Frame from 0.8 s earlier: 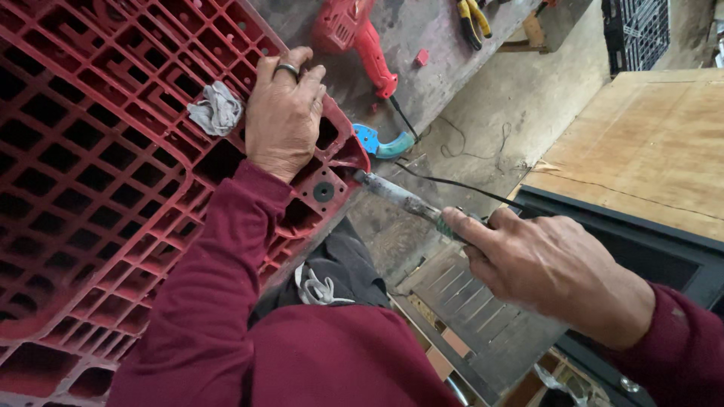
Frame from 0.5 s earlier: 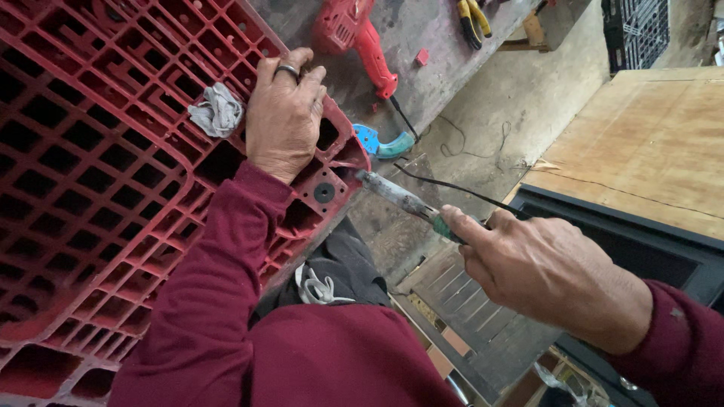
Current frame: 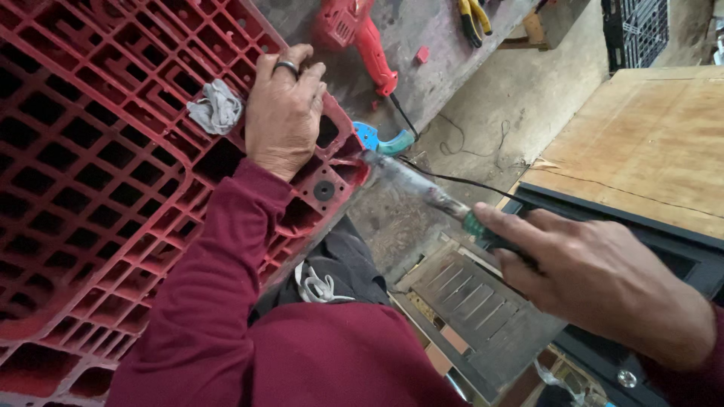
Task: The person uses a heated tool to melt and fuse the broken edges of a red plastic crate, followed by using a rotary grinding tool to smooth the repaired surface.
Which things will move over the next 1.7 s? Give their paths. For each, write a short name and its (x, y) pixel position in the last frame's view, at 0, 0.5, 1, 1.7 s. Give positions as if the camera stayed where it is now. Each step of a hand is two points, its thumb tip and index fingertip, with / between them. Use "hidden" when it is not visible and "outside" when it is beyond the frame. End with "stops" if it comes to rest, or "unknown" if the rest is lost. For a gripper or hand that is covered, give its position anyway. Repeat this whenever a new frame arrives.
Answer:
green-handled soldering iron: (458, 211) (449, 204) (443, 200) (422, 170)
right hand: (492, 262)/(476, 205) (503, 249)/(454, 204) (507, 242)/(453, 204) (479, 215)/(445, 170)

